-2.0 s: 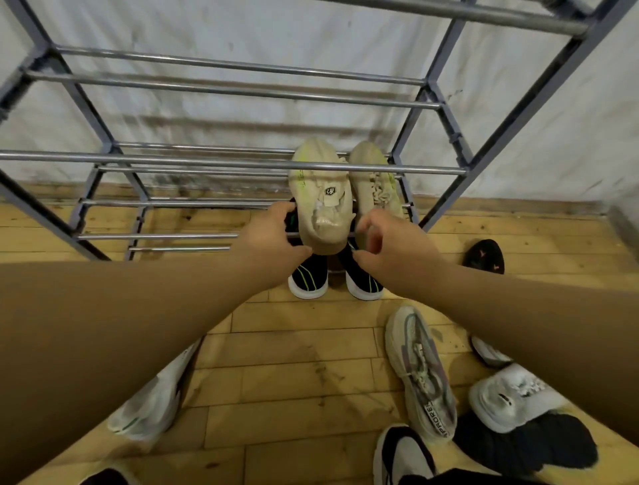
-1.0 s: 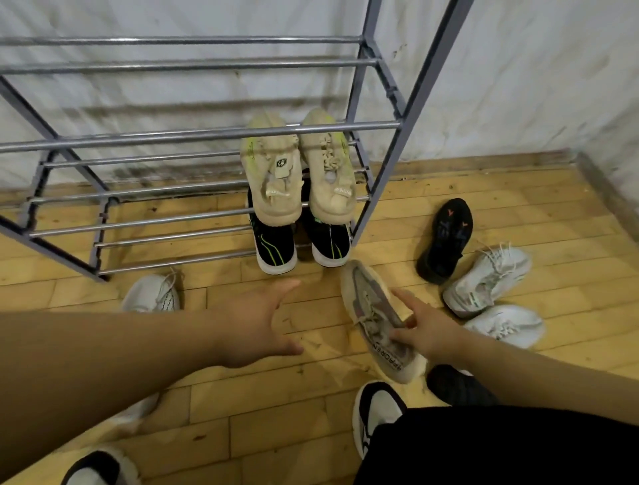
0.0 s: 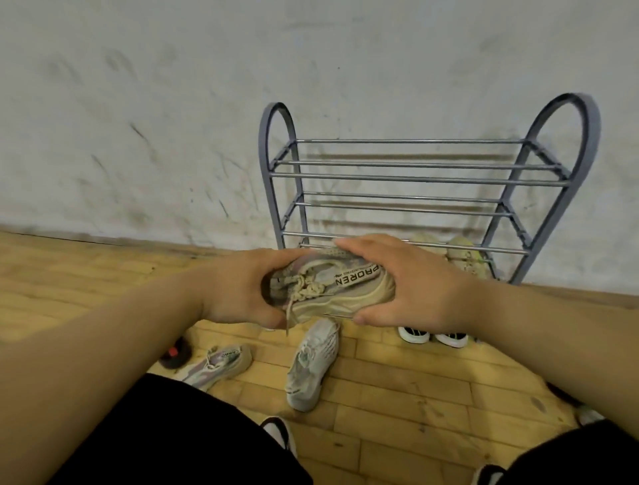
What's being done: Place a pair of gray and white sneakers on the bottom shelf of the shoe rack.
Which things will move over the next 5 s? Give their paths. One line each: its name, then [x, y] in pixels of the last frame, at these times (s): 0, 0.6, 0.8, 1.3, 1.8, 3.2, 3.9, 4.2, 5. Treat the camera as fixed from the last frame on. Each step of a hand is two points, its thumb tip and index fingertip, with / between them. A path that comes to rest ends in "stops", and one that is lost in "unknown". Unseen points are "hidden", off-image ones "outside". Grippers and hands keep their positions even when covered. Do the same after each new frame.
beige sneaker with lettered heel strap: [327, 287] [311, 314] [293, 317] [285, 336] [304, 342] [312, 282] [300, 284] stops
beige sneaker with lettered heel strap: [213, 368] [213, 368] [213, 368] [213, 368] [234, 386] [283, 357] [298, 339] [343, 338] [341, 285]
left hand: [291, 324]/[326, 255] [229, 339]/[232, 294] [233, 365]/[228, 329] [255, 358]/[240, 330] [277, 403]/[277, 379] [305, 378]/[303, 348] [301, 367]/[295, 340] [316, 387]/[312, 354] [316, 400]/[309, 359]
right hand: [352, 320]/[331, 234] [333, 333]/[324, 283] [310, 341]/[310, 298] [305, 381]/[305, 342] [324, 399]/[335, 355] [307, 300]/[332, 283] [336, 361]/[330, 330] [354, 375]/[374, 340] [341, 298]/[351, 285]

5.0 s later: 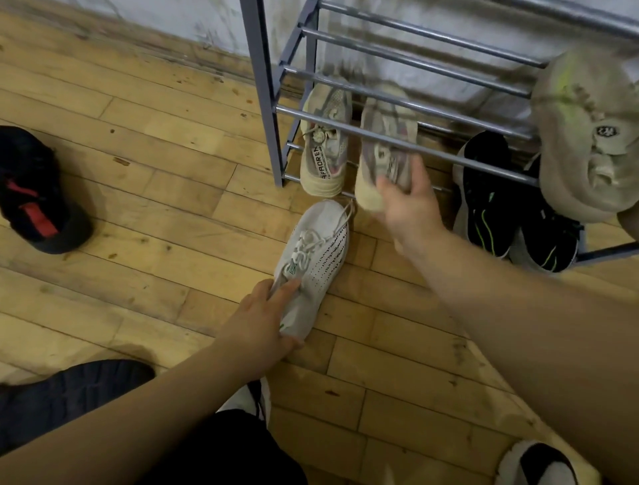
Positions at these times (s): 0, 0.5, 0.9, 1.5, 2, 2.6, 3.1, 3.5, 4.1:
gray-white sneaker with green heel stripe: [313, 265] [306, 280] [273, 288] hidden hidden hidden hidden hidden hidden
left hand: [306, 338]/[299, 271] [316, 362]/[283, 271] [297, 347]/[267, 267] unknown
right hand: [375, 173]/[397, 147] [322, 306]/[349, 272] [306, 298]/[316, 249] unknown

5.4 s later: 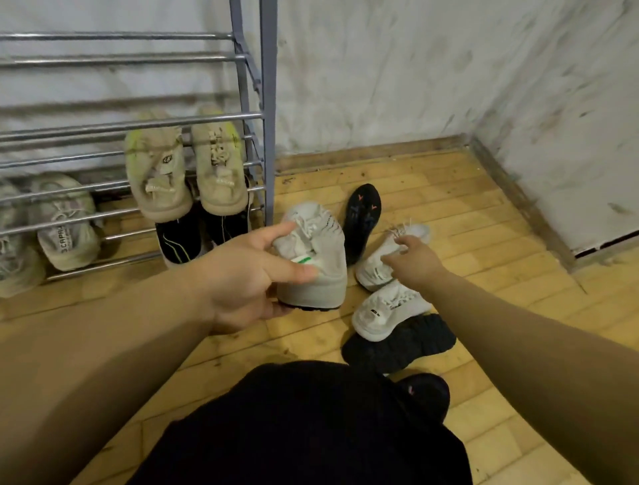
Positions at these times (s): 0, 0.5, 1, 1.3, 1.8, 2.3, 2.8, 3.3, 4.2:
gray-white sneaker with green heel stripe: [312, 256] [269, 259] hidden hidden hidden hidden outside hidden hidden
gray-white sneaker with green heel stripe: [391, 257] [378, 263] [297, 205] outside hidden outside [120, 98] [141, 102] [34, 240]
left hand: [317, 283]/[303, 222] [279, 293]/[270, 224] unknown
right hand: [382, 255]/[395, 238] [373, 251]/[382, 235] [265, 216]/[235, 118] outside unknown

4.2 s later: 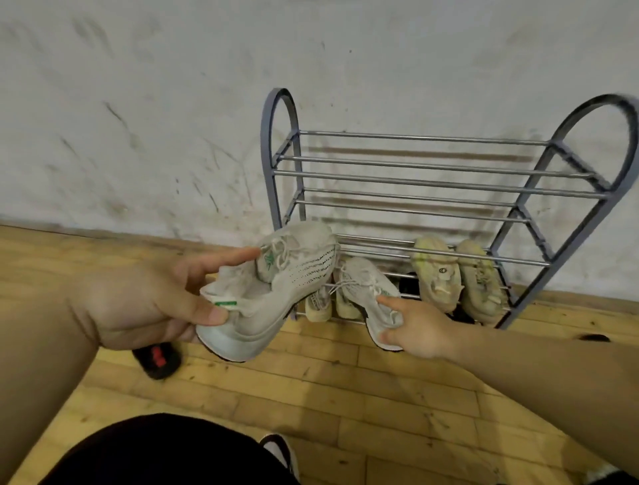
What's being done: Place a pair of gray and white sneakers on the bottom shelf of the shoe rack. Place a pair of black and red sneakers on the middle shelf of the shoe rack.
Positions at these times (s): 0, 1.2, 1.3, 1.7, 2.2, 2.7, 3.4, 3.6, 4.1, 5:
gray-white sneaker with green heel stripe: [272, 288] [349, 307] [358, 302] [354, 254] stops
gray-white sneaker with green heel stripe: [372, 300] [320, 260] stops
black sneaker with red heel strap: hidden hidden hidden hidden hidden outside outside outside outside [0, 388]
left hand: [222, 322]/[264, 253] [309, 326]/[303, 287] [314, 311]/[303, 279] [332, 283]/[314, 261] [303, 302]/[284, 273] outside outside outside outside [30, 400]/outside
right hand: [378, 335]/[378, 294] [365, 317]/[365, 284] [370, 310]/[373, 280] [361, 256]/[363, 243] [343, 295]/[349, 277] [98, 443]/[89, 391] outside/[79, 478] outside/[82, 462] outside/[98, 467] [96, 415]/[60, 339]

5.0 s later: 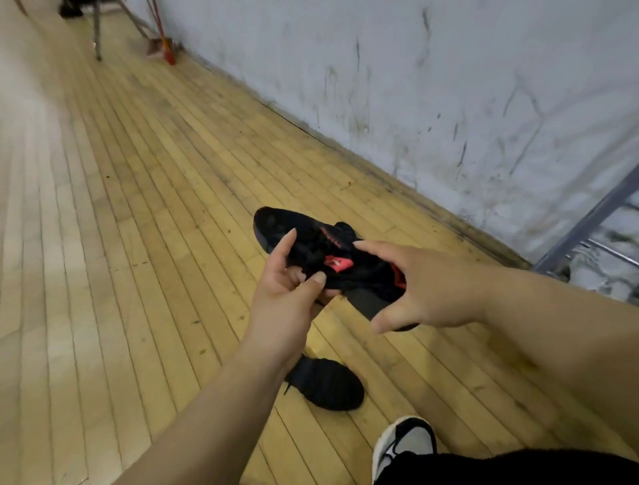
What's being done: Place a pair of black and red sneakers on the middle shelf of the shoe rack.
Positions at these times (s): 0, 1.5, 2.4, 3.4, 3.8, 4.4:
black sneaker with red heel strap: [334, 265] [572, 361] outside outside outside outside
black sneaker with red heel strap: [344, 230] [408, 325] outside outside outside outside
left hand: [320, 276]/[296, 232] [406, 353]/[426, 318] outside outside outside outside
right hand: [371, 330]/[353, 238] [583, 383]/[594, 327] outside outside outside outside

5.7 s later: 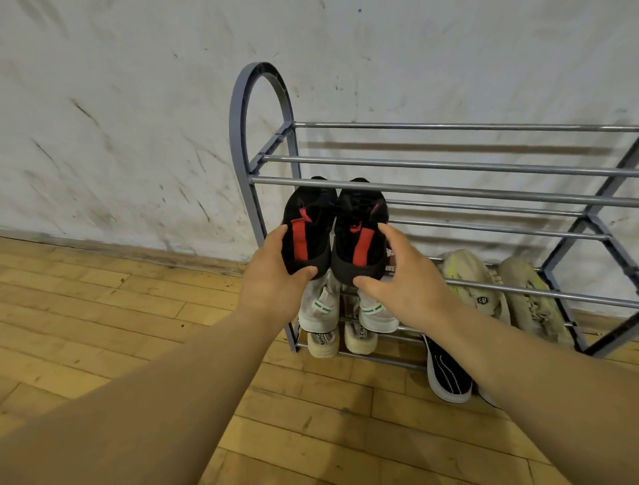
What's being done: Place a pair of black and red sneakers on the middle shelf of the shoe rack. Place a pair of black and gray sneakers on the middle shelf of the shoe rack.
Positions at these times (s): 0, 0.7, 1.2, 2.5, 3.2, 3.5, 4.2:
black and gray mesh sneaker: hidden outside outside outside [593, 359] outside outside
left hand: [312, 268]/[287, 226] [173, 350]/[132, 288] outside outside outside outside outside
right hand: [357, 277]/[382, 221] [236, 339]/[240, 275] outside outside outside outside outside

